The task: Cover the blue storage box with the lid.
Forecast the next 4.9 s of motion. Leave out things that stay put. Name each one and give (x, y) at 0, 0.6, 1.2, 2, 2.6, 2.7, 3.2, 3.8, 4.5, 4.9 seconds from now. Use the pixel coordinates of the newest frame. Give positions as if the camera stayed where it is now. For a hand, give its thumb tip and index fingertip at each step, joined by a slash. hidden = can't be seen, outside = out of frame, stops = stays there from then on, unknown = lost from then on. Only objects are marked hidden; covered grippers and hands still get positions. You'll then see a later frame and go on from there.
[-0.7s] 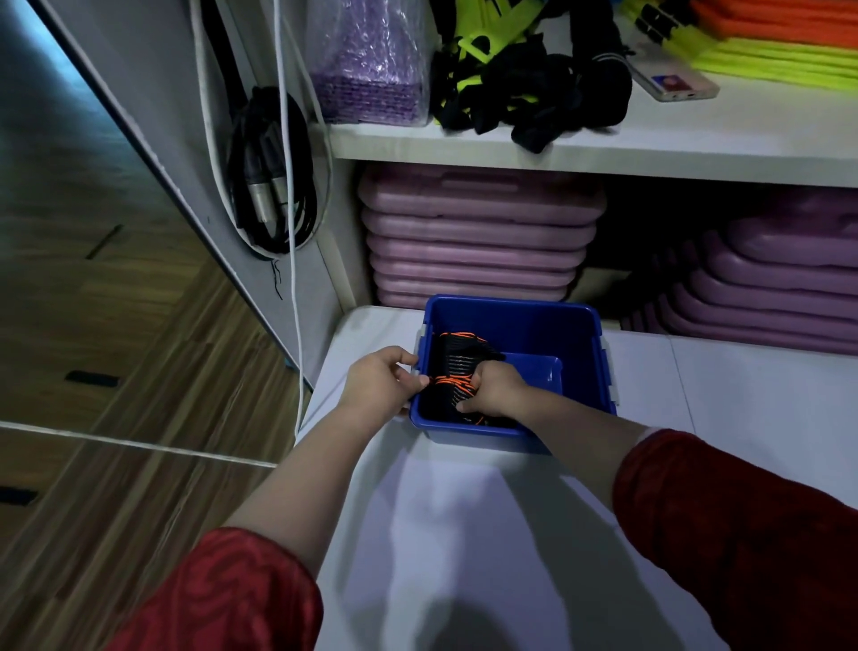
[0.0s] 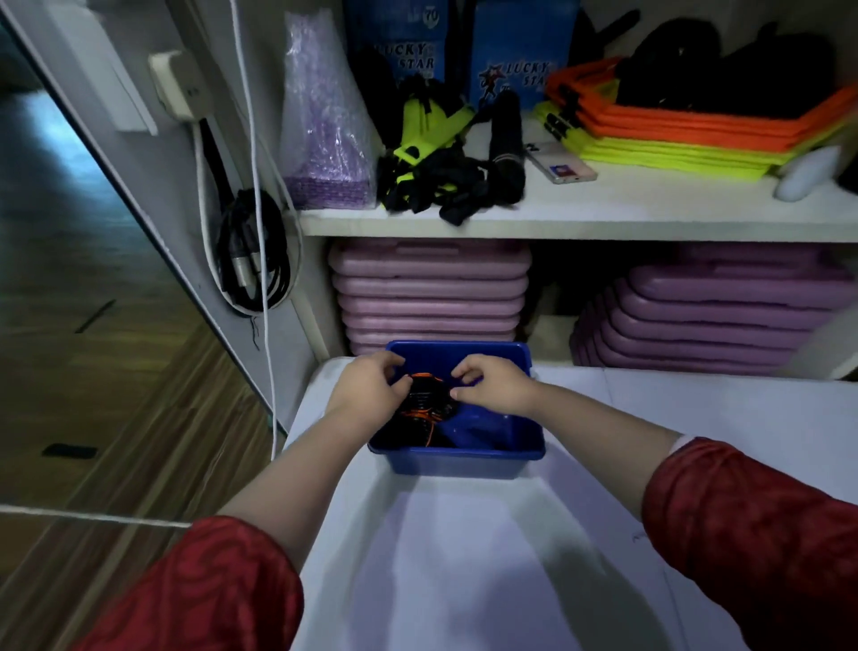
blue plastic lid with black handle: hidden hidden hidden hidden outside outside (458, 386) (456, 393) (457, 398) (460, 401)
left hand: (409, 378)/(402, 360) outside outside unknown
right hand: (451, 397)/(454, 379) outside outside unknown

